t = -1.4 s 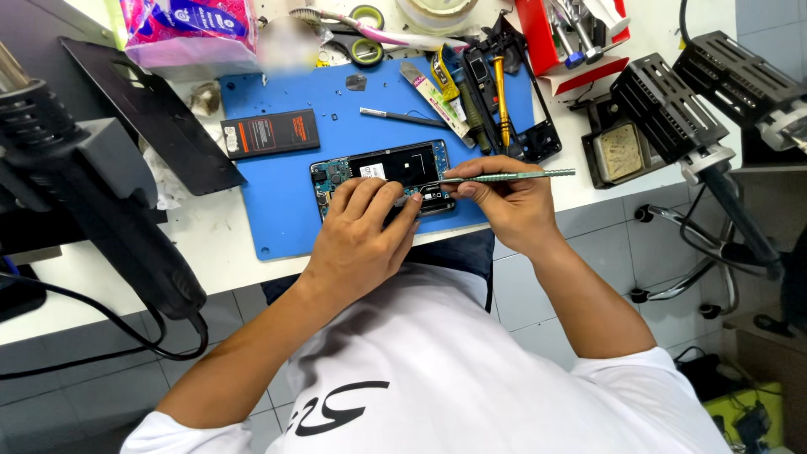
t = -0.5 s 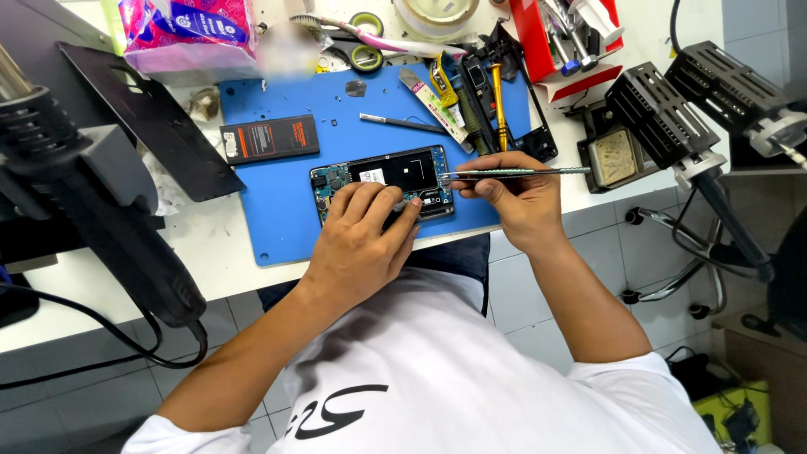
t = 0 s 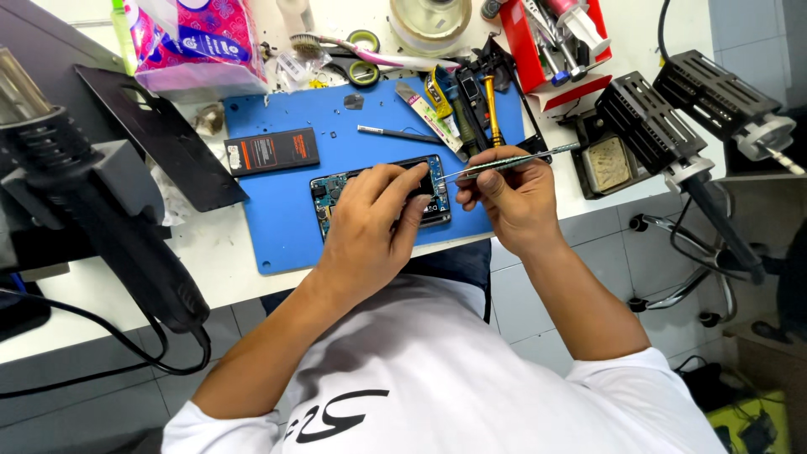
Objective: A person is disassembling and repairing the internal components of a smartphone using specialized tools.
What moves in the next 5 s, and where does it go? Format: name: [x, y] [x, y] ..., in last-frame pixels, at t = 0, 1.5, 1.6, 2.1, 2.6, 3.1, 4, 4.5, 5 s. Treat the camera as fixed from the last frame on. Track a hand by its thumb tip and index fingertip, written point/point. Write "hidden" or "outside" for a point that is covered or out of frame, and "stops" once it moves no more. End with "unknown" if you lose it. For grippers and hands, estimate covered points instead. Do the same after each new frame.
green metal tweezers: [507, 163] [492, 141] [488, 138] [494, 135] [487, 144] [491, 160] [490, 165] [438, 159] [422, 143]
left hand: [421, 194]/[429, 172] [437, 166]/[442, 170] [427, 157]/[434, 163] [441, 146]/[446, 150] [440, 156]/[440, 156] [438, 173]/[441, 159] [433, 172]/[442, 169] [401, 152]/[406, 149] [396, 125]/[405, 127]
right hand: [480, 174]/[474, 164] [454, 147]/[448, 151] [450, 141]/[443, 147] [463, 133]/[454, 141] [462, 140]/[448, 146] [462, 161]/[458, 153] [457, 167]/[454, 161] [454, 180]/[489, 110] [424, 142]/[415, 138]

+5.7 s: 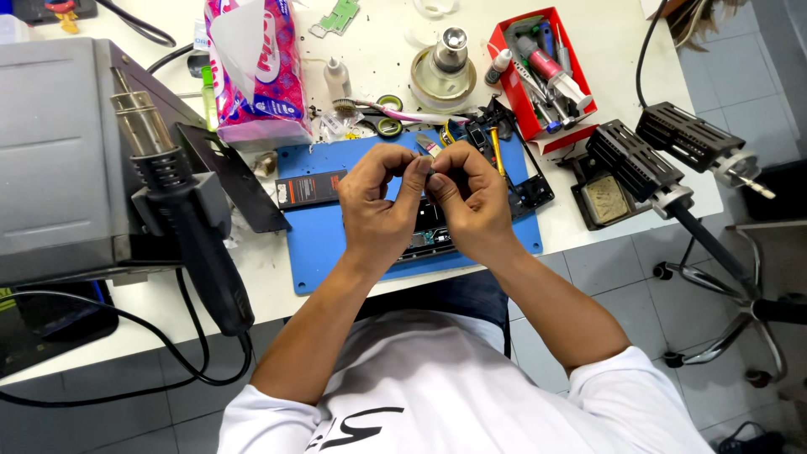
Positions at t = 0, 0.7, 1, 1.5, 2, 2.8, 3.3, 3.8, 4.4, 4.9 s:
green metal tweezers: [432, 174] [442, 176] [447, 180] [440, 179] [434, 180] [438, 178] [441, 182] [443, 176] [458, 180] [470, 184]
left hand: [417, 156]/[419, 167] [407, 162]/[416, 153] [407, 170]/[416, 157] [404, 166]/[417, 164] [413, 165]/[426, 168] [413, 161]/[426, 157] [410, 172]/[424, 162] [395, 168]/[413, 156] [392, 173]/[401, 159] [401, 185]/[409, 175]
right hand: [432, 173]/[431, 176] [422, 176]/[426, 160] [423, 175]/[424, 165] [424, 178]/[422, 168] [430, 180]/[428, 177] [429, 184]/[428, 166] [430, 182]/[425, 172] [439, 178]/[432, 179] [460, 174]/[448, 179] [466, 176]/[456, 180]

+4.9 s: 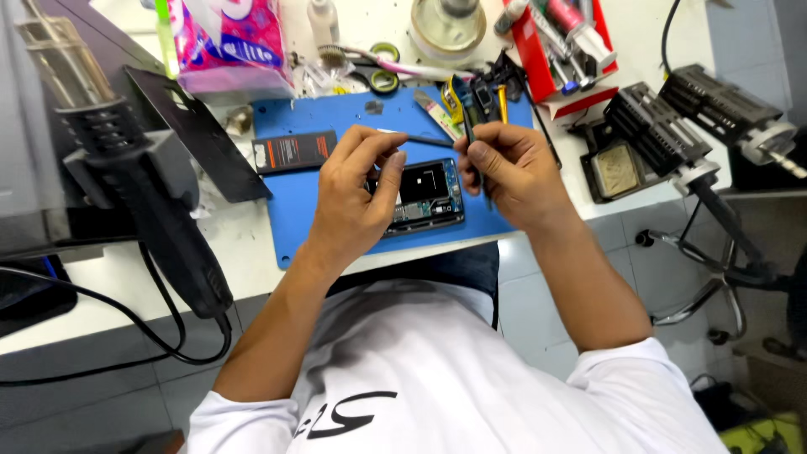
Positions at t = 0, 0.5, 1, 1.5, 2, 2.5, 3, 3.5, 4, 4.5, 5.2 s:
green metal tweezers: [475, 151] [503, 201] [489, 192] [489, 190] [489, 190] [490, 192] [490, 189] [493, 189] [497, 190] [507, 189] [511, 188]
left hand: [399, 151]/[409, 139] [417, 216]/[421, 215] [428, 226]/[430, 213] stops
right hand: [472, 142]/[460, 146] [475, 200]/[470, 184] [472, 186]/[462, 190] [468, 184]/[464, 189] [473, 185]/[465, 190] [484, 191]/[468, 189] [482, 189]/[468, 189] [491, 192]/[470, 189] [495, 193]/[473, 192] [500, 190]/[482, 190] [500, 186]/[487, 188]

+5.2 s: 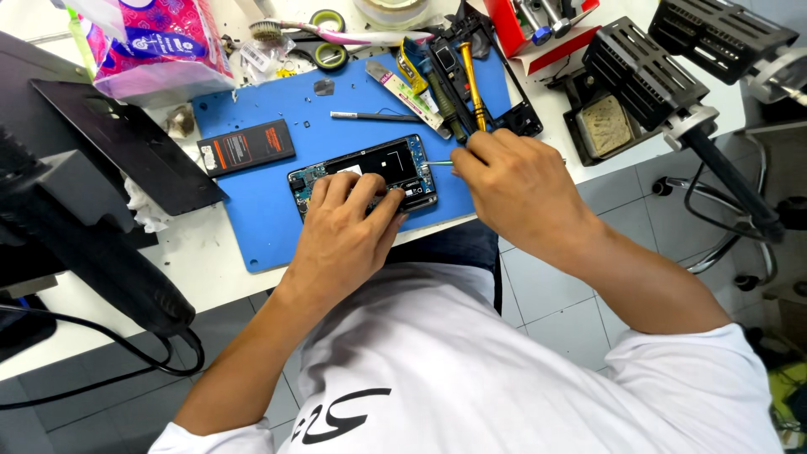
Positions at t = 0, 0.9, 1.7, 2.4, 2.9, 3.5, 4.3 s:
green metal tweezers: [487, 161] [462, 136] [430, 108] [426, 103] [440, 83] [437, 130] [455, 113]
left hand: [398, 212]/[398, 197] [369, 196]/[370, 174] [331, 178]/[334, 166] [333, 179]/[333, 165] [368, 149]/[368, 137] [389, 121]/[374, 127] [401, 119]/[385, 131]
right hand: [475, 161]/[461, 164] [449, 132]/[432, 105] [418, 128]/[408, 120] [414, 131]/[411, 111] [419, 88]/[414, 86] [439, 132]/[420, 121] [416, 129]/[404, 119]

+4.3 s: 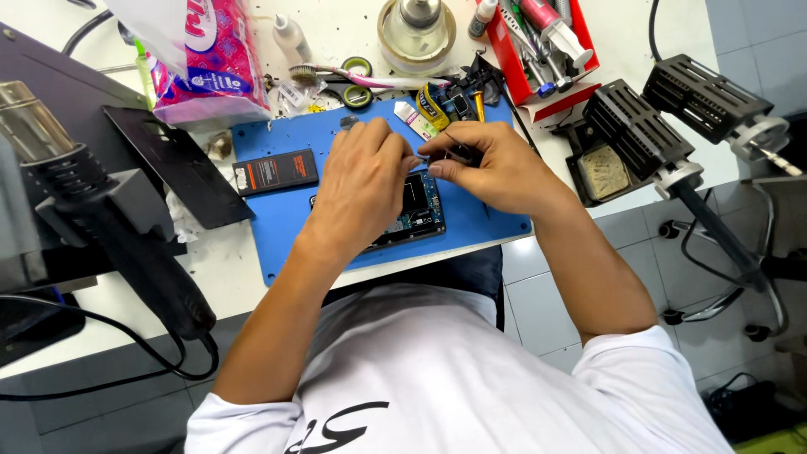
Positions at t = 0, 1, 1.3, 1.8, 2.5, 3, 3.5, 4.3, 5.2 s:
green metal tweezers: [464, 153] [477, 171] [483, 207] [462, 226] [457, 228] [454, 227] [453, 227] [459, 224] [457, 218]
left hand: [415, 155]/[400, 164] [425, 174]/[428, 173] [413, 208]/[414, 209] [417, 215]/[415, 216] [417, 217]/[413, 221] [418, 217]/[411, 221] [418, 218]/[413, 219] stops
right hand: [429, 164]/[418, 155] [443, 167]/[443, 162] [460, 192]/[450, 177] [441, 209]/[436, 194] [440, 209]/[436, 198] [440, 209]/[433, 200] [460, 219]/[433, 197] [448, 213]/[436, 196] [443, 214]/[431, 201]

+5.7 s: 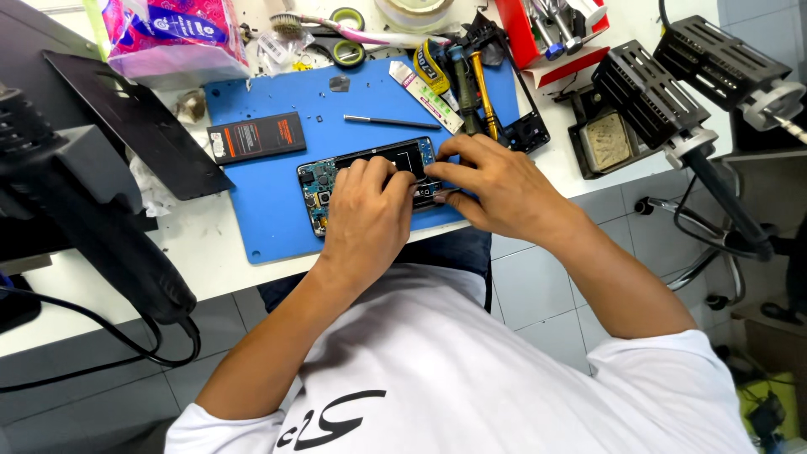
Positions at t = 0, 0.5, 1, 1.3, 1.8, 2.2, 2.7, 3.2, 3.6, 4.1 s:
green metal tweezers: [459, 192] [458, 194] [477, 199] stops
left hand: [408, 184]/[408, 184] [409, 185]/[409, 188] [408, 187]/[409, 189] [405, 185]/[408, 185] [401, 184]/[402, 184] [404, 184]/[402, 186] [385, 186]/[393, 186] [390, 192]/[397, 189] stops
right hand: [444, 192]/[430, 174] [445, 192]/[431, 176] [439, 209]/[430, 186] [433, 204]/[427, 183] [430, 206]/[426, 185] stops

